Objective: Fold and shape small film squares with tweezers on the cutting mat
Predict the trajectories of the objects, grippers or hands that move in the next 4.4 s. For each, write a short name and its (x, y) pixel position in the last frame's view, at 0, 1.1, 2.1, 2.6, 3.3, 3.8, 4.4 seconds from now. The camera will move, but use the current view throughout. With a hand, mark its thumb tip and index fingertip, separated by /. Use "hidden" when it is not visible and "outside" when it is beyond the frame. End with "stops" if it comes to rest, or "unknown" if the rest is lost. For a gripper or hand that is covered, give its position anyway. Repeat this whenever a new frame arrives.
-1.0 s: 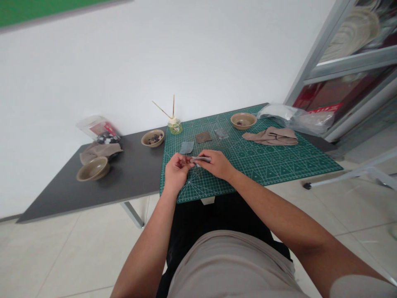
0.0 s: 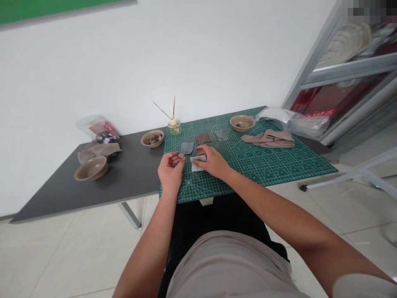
left hand: (184, 157)/(178, 154) (195, 170)/(199, 166) stops
right hand: (196, 161)/(196, 150) (202, 169)/(201, 165) (201, 168)/(201, 169) (201, 169)/(203, 170) (197, 170)/(198, 170) stops

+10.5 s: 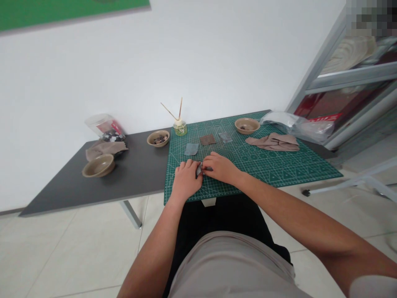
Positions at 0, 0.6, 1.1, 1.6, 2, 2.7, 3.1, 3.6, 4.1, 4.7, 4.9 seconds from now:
light gray film square: (199, 170) (199, 170) (199, 169) (200, 169) (201, 169) (199, 170) (201, 170) (201, 170) (203, 167) (206, 161) (206, 163)
dark-handled tweezers: (207, 169) (207, 168) (206, 169) (208, 169) (208, 167) (207, 169) (208, 166) (209, 165) (210, 165) (212, 158) (212, 160)
left hand: (201, 172)/(200, 167) (201, 172)/(200, 167) (200, 173)/(200, 167) (201, 172)/(200, 167) (201, 172)/(200, 166) (201, 172)/(201, 166) (201, 172)/(201, 166) (201, 172)/(201, 165) (202, 171)/(202, 166) (192, 166)/(190, 164) (192, 165)/(191, 165)
right hand: (203, 171)/(205, 172) (203, 170)/(205, 171) (203, 170)/(204, 172) (204, 171)/(206, 172) (205, 168)/(207, 169) (204, 171)/(205, 172) (204, 168)/(206, 170) (205, 167)/(206, 169) (206, 169)/(204, 162) (209, 161)/(210, 159) (210, 162)/(210, 161)

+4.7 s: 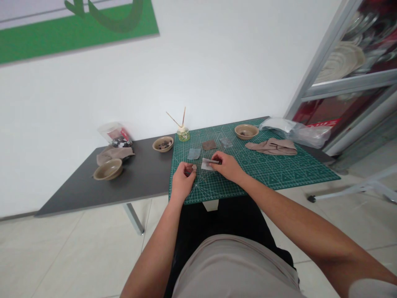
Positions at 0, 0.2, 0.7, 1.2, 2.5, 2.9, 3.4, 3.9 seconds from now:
left hand: (194, 169)/(193, 168) (194, 168)/(193, 168) (196, 169)/(195, 167) (194, 168)/(194, 166) (203, 167)/(203, 163) (202, 166)/(205, 164) stops
right hand: (211, 164)/(211, 162) (212, 166)/(212, 164) (212, 164)/(211, 163) (212, 164)/(210, 162) (207, 167)/(200, 164) (205, 165)/(204, 165) stops

